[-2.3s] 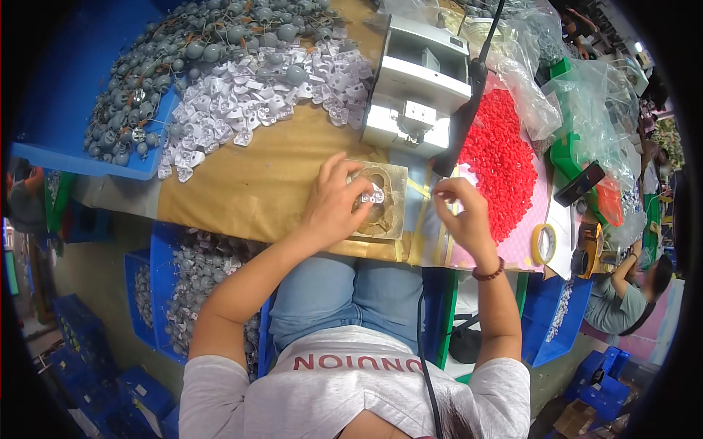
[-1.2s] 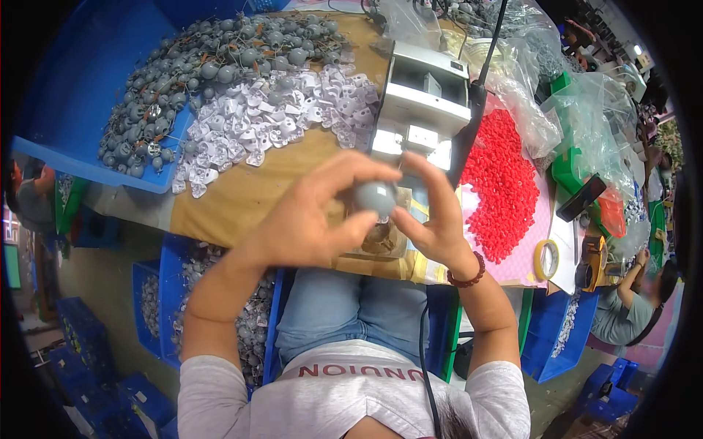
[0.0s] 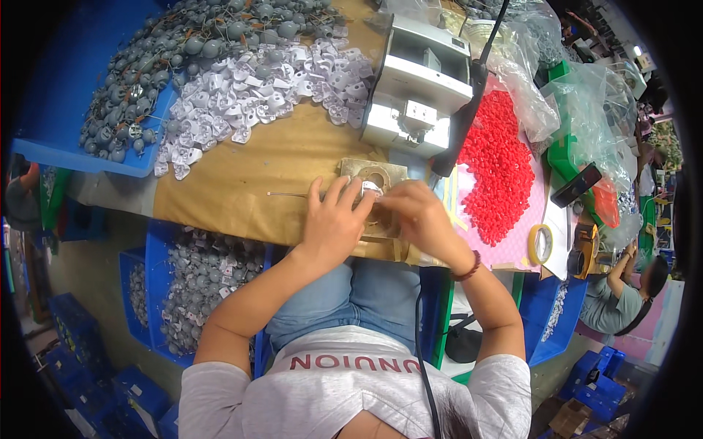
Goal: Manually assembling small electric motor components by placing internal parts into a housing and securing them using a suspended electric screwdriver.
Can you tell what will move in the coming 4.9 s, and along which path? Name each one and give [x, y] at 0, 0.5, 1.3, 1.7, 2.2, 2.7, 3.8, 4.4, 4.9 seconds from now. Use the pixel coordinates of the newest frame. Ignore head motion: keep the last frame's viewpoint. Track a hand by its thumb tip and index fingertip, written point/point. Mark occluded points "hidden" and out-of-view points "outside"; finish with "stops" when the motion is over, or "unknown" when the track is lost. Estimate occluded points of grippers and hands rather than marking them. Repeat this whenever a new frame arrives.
black electric screwdriver: [462, 119] [462, 119] [462, 119] [467, 115] [498, 72] [451, 106] [424, 161] [482, 131] [465, 116]
gray ball with wire: hidden [434, 195] [379, 181] [379, 181] [378, 181] [374, 181] hidden [380, 184] [378, 184]
left hand: [353, 217]/[370, 192] [360, 212]/[367, 193] [365, 201]/[369, 181] stops
right hand: [401, 214]/[391, 197] [414, 191]/[421, 179] [380, 188]/[386, 154] [453, 124]/[475, 109] [454, 63]/[478, 44] [393, 129]/[425, 80] [369, 183]/[393, 139] [462, 142]/[484, 130] [387, 158]/[382, 161]

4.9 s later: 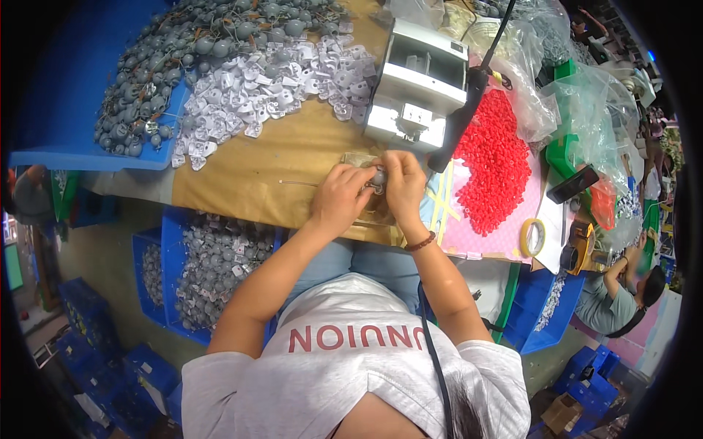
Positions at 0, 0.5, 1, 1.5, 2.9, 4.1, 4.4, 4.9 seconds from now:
white plastic plate: [375, 188] [243, 204] hidden hidden hidden hidden hidden hidden
gray ball with wire: [378, 177] [231, 199] hidden hidden hidden hidden hidden hidden
gray ball with wire: hidden hidden hidden hidden hidden [290, 37] [361, 195] [328, 201]
left hand: [370, 192]/[372, 174] [247, 214]/[234, 197] [213, 205]/[202, 194] [349, 119]/[348, 101] [368, 195]/[368, 185] [276, 48]/[280, 36] [344, 175]/[361, 169] [347, 206]/[344, 179]
right hand: [387, 153]/[382, 156] [438, 165]/[432, 159] [470, 185]/[468, 176] [468, 183]/[467, 176] [394, 189]/[398, 184] [383, 170]/[380, 156] [355, 143]/[337, 144] [385, 194]/[381, 183]

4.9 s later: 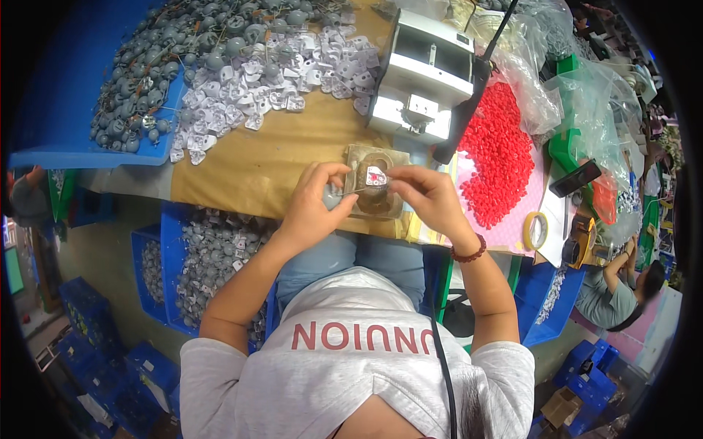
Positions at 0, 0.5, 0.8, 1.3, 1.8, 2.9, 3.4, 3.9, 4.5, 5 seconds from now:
black electric screwdriver: [465, 110] [465, 110] [465, 110] [465, 110] [465, 110] [465, 110] [467, 108] [490, 71] [447, 121] [443, 147]
gray ball with wire: [333, 194] [347, 207] [365, 200] [394, 189] [420, 179] [380, 165] [381, 165] [382, 165] hidden hidden
left hand: [351, 200]/[349, 172] [358, 208]/[358, 198] [360, 213]/[362, 205] [363, 199]/[376, 178] [362, 196]/[376, 179] [364, 191]/[373, 174] [375, 183]/[381, 166] stops
right hand: [391, 187]/[386, 175] [385, 188]/[377, 177] [388, 195]/[377, 180] [422, 192]/[418, 172] [415, 172]/[418, 166] [377, 175]/[391, 161] [456, 112]/[467, 106] [440, 67]/[464, 50] [390, 133]/[406, 118] [384, 155]/[411, 118]

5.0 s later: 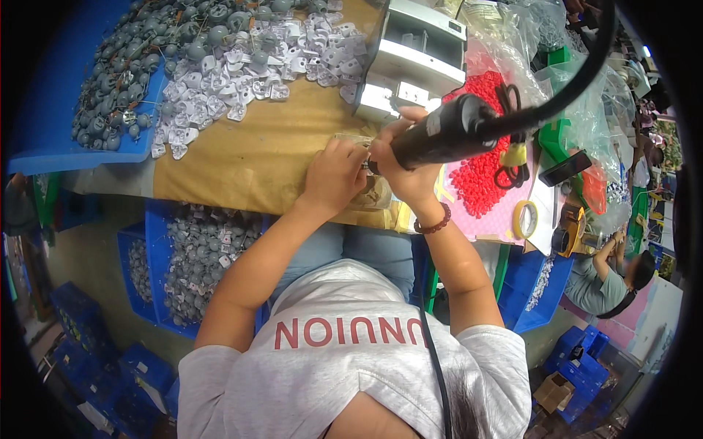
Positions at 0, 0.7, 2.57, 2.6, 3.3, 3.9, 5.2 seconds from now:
black electric screwdriver: [434, 136] [473, 120] [456, 99] stops
white plastic plate: hidden hidden hidden hidden [363, 184] [364, 169] [364, 169]
left hand: [359, 173]/[365, 157] [362, 172]/[362, 149] [242, 239]/[243, 219] [244, 220]/[246, 201] [356, 185]/[359, 173] [252, 30]/[247, 12] [214, 172]/[303, 111]
right hand: [373, 145]/[401, 106] [426, 118]/[445, 102] [444, 177]/[444, 171] [446, 180]/[446, 174] [454, 174]/[451, 167] [425, 167]/[419, 157] [375, 158]/[387, 128]

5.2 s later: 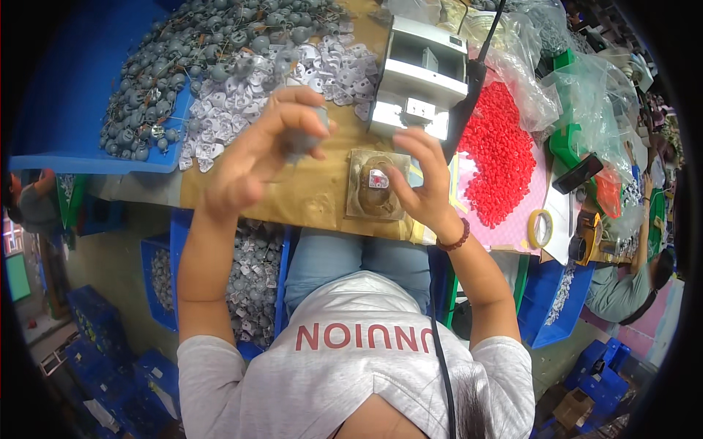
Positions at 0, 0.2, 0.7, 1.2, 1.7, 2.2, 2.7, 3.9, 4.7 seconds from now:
gray ball with wire: [308, 130] [314, 134] [292, 144] [299, 206] [341, 216] hidden hidden [420, 166] [382, 168]
gray ball with wire: hidden hidden [262, 101] [261, 117] stops
left hand: [241, 173]/[316, 126] [236, 138]/[321, 132] [302, 156]/[312, 139] [305, 219]/[320, 204] [353, 226]/[358, 219] [368, 228]/[367, 220] [356, 209]/[367, 192] [361, 199]/[377, 180] [373, 188]/[379, 170]
right hand: [385, 169]/[393, 140] [358, 159]/[368, 114] [346, 158]/[350, 123] [341, 181]/[338, 137] [393, 190]/[385, 182] [388, 200]/[382, 184] [387, 203]/[383, 189] [413, 169]/[408, 154] [377, 178]/[391, 157]

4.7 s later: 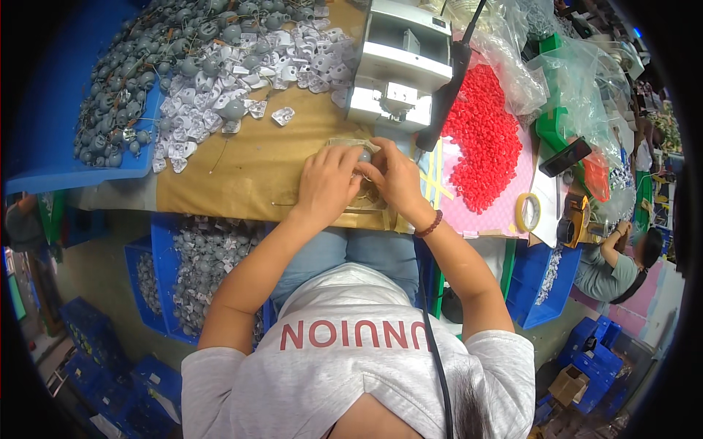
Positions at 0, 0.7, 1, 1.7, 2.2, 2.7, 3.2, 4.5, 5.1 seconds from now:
black electric screwdriver: [446, 95] [496, 79] [429, 43] [417, 120] [407, 149] [466, 113] [446, 92] stops
white plastic plate: [282, 115] [282, 115] [282, 115] [282, 115] [282, 115] [282, 115] [282, 115] [302, 121] [358, 168]
left hand: [355, 179]/[360, 159] [358, 175]/[363, 156] [358, 173]/[362, 154] [356, 174]/[360, 157] [356, 172]/[357, 160] [358, 173]/[357, 150] [358, 178]/[358, 160] [310, 133]/[304, 121] [291, 127]/[276, 104]
right hand: [358, 168]/[373, 145] [435, 65]/[469, 45] [392, 51]/[404, 41] [359, 144]/[376, 112] [351, 167]/[366, 136] [434, 111]/[447, 103] [369, 150]/[368, 146] [432, 147]/[435, 136] [435, 153]/[437, 146]

